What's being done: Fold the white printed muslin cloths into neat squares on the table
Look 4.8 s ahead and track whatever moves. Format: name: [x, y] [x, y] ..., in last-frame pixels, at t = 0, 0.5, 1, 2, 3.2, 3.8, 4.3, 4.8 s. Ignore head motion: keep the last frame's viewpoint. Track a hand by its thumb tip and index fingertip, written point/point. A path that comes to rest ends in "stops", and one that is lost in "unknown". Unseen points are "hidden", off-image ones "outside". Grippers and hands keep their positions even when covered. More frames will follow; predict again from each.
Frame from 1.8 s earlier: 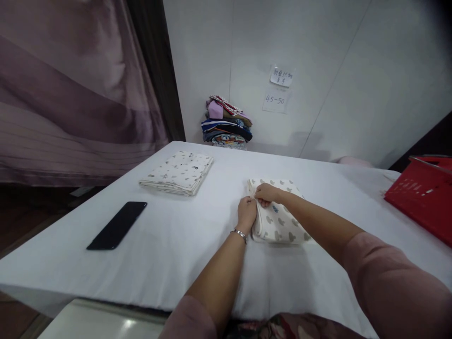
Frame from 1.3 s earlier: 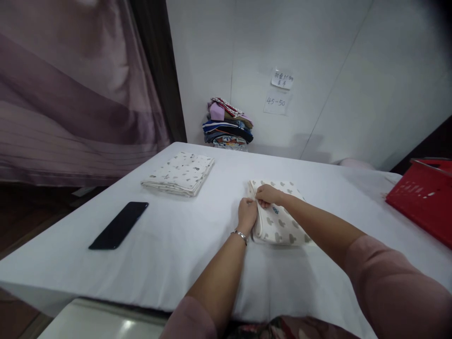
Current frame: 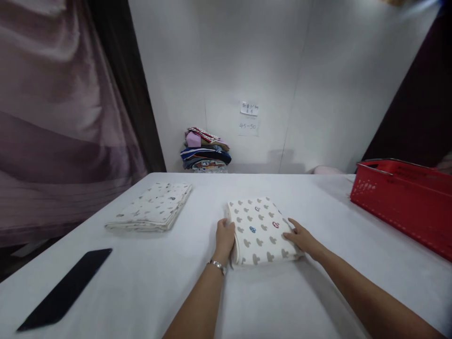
folded white muslin cloth with gray bear print: [260, 229] [275, 225] [279, 223] [280, 223] [281, 223] [280, 226] stops
left hand: [229, 225]/[224, 221] [262, 241]/[256, 234] [241, 230]/[240, 225] [244, 217]/[240, 219] [262, 252]/[261, 240] [259, 254]/[260, 247] [280, 232]/[273, 219] [278, 238]/[268, 225]
right hand: [282, 233]/[286, 220] [289, 213]/[286, 206] [286, 239]/[277, 232] [306, 264]/[300, 244] [324, 250]/[317, 235] [321, 250]/[309, 239] [293, 235]/[285, 222] [277, 209]/[276, 199]

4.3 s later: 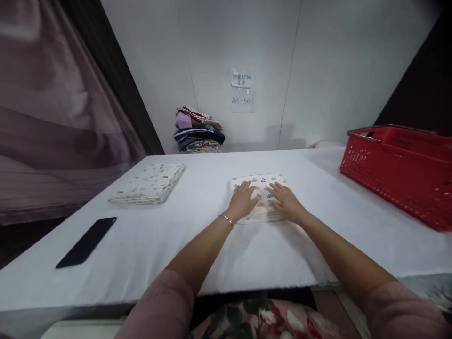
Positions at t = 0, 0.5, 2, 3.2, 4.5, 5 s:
folded white muslin cloth with gray bear print: [260, 196] [263, 197] [249, 190] stops
right hand: [272, 203]/[267, 192] [262, 182]/[263, 173] [269, 184]/[274, 179] [277, 198]/[278, 190] [267, 201]/[262, 200] [270, 201]/[264, 200]

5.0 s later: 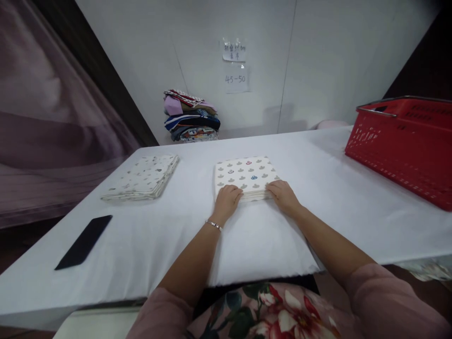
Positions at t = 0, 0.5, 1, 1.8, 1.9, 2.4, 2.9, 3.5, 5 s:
right hand: [270, 190]/[264, 189] [283, 190]/[279, 185] [280, 190]/[278, 185] [280, 191]/[276, 187] [280, 191]/[277, 187] [279, 187]/[275, 186] [282, 190]/[276, 189] [282, 189]/[277, 188] [263, 193]/[257, 189]

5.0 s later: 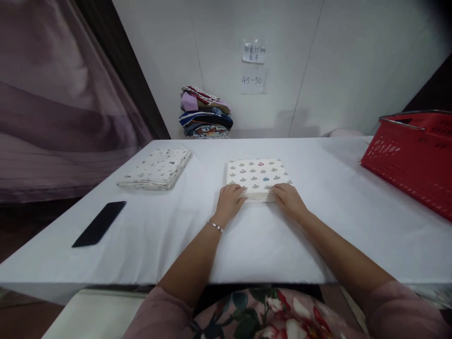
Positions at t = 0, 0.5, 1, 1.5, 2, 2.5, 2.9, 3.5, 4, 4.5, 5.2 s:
folded white muslin cloth with gray bear print: [258, 177] [259, 179] [258, 181] [256, 180] [256, 180] [253, 181] [259, 180] [251, 187] stops
left hand: [245, 197]/[247, 191] [243, 198]/[247, 193] [244, 198]/[247, 194] [232, 191]/[230, 189] [232, 193]/[231, 195] [230, 190]/[227, 189] [231, 189]/[225, 182] [249, 195]/[249, 188] [269, 218]/[275, 207] [269, 220]/[274, 206] [272, 222]/[276, 209]
right hand: [275, 195]/[269, 191] [271, 198]/[263, 192] [259, 201]/[252, 195] [237, 170]/[234, 165] [229, 169]/[229, 166] [244, 165]/[244, 159] [283, 179]/[286, 175] [284, 206]/[285, 197] [279, 215]/[280, 193] [283, 180]/[284, 170] [284, 174]/[279, 168]

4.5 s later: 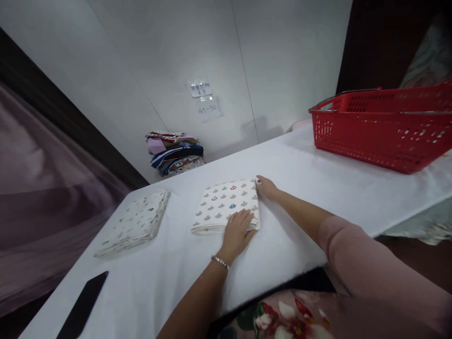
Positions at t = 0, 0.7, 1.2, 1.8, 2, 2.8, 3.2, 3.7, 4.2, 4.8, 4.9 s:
left hand: [254, 230]/[254, 215] [256, 230]/[256, 216] [255, 233]/[256, 218] [211, 229]/[215, 221] [215, 226]/[220, 221] [216, 225]/[221, 226] [216, 226]/[220, 224] [214, 229]/[219, 225] [201, 227]/[205, 224] [228, 228]/[229, 218] [227, 224]/[229, 216]
right hand: [258, 186]/[256, 177] [256, 181]/[251, 177] [241, 205]/[236, 199] [240, 225]/[235, 223] [235, 223]/[233, 224] [235, 225]/[236, 226] [234, 223]/[236, 224] [237, 226]/[234, 224] stops

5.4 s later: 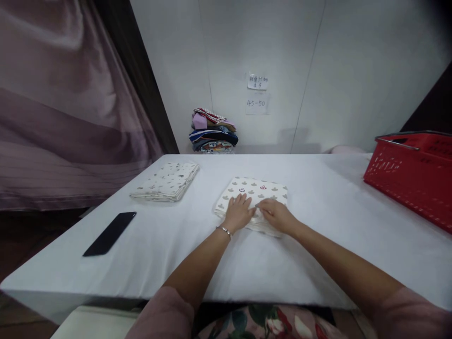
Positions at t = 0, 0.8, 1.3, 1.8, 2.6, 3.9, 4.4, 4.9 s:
folded white muslin cloth with gray bear print: [253, 201] [252, 203] [253, 205] [268, 216] [270, 218] [285, 206] stops
right hand: [261, 209]/[254, 210] [264, 189]/[267, 182] [260, 188]/[263, 182] [280, 209]/[287, 203] [281, 205]/[285, 206] [261, 203]/[257, 195] [261, 206]/[255, 200] [260, 207]/[255, 200]

